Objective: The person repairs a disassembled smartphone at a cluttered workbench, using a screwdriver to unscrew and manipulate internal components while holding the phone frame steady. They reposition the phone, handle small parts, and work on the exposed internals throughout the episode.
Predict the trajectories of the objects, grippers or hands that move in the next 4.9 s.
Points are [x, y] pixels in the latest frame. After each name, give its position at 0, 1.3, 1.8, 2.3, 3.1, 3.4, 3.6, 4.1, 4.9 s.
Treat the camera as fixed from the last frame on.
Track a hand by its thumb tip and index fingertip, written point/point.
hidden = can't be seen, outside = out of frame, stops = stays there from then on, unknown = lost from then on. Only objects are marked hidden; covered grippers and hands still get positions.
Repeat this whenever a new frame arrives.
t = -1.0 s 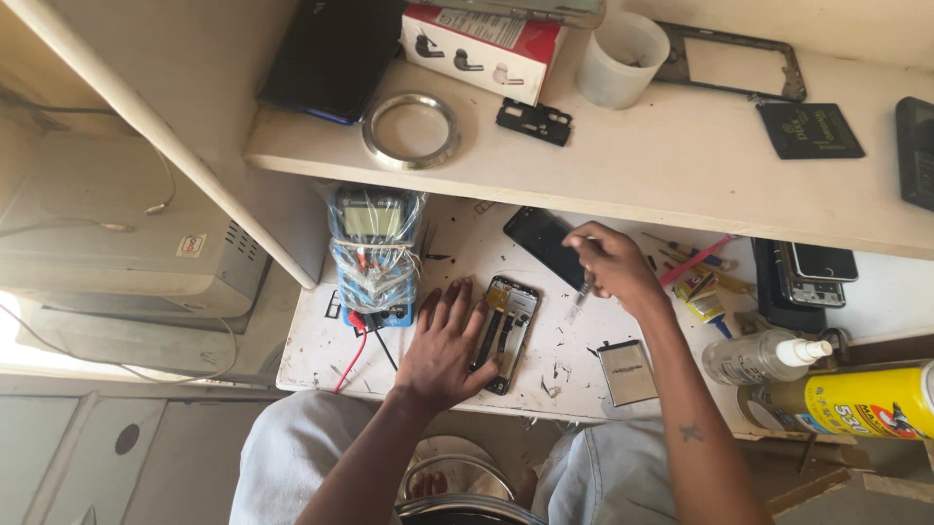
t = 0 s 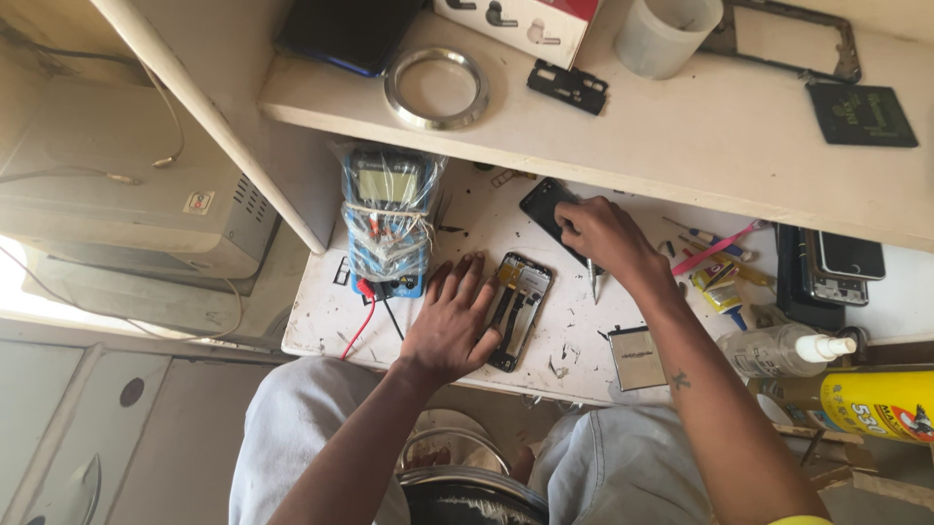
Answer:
slim metal screwdriver: [591, 271] [547, 412] [525, 425] [526, 424] [529, 424] [548, 402] [582, 377] [567, 363] [556, 360]
left hand: [497, 331]/[488, 278] [508, 327]/[483, 279] [506, 328]/[481, 280] [507, 328]/[482, 281] [507, 327]/[483, 280] [506, 329]/[482, 280] [500, 329]/[481, 279] [493, 324]/[482, 269] [480, 309]/[482, 271]
right hand: [564, 229]/[564, 219] [534, 368]/[542, 361] [510, 375]/[518, 367] [511, 374]/[520, 369] [515, 375]/[520, 367] [538, 368]/[544, 361] [585, 364]/[589, 352] [563, 352]/[574, 344] [543, 349]/[555, 338]

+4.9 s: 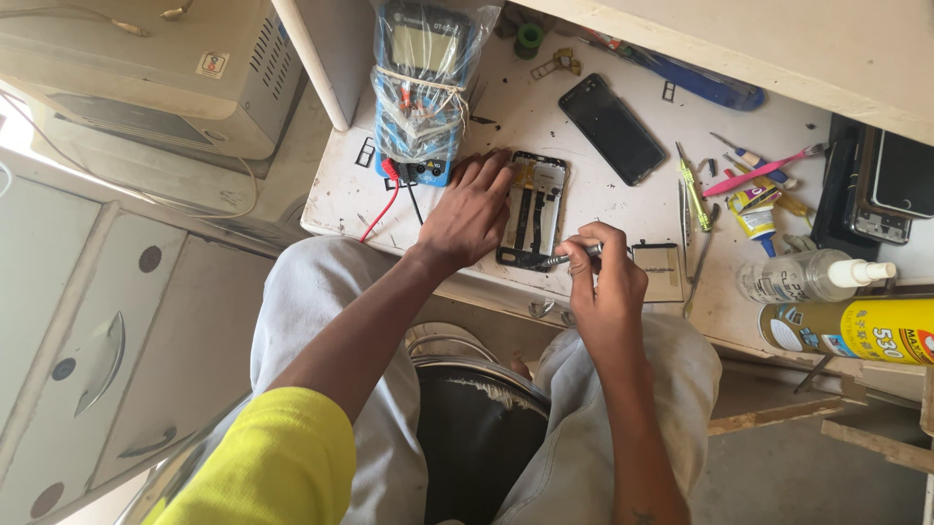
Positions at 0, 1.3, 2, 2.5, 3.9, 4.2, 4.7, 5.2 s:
left hand: [505, 205]/[511, 165] [511, 210]/[510, 165] [528, 273]/[535, 178] [528, 267]/[538, 176] stops
right hand: [570, 242]/[584, 232] [558, 239]/[575, 241] [561, 237]/[580, 239] [563, 237]/[580, 240] [542, 253]/[562, 253] [543, 263]/[552, 255] [535, 248]/[558, 245] [540, 255]/[556, 247]

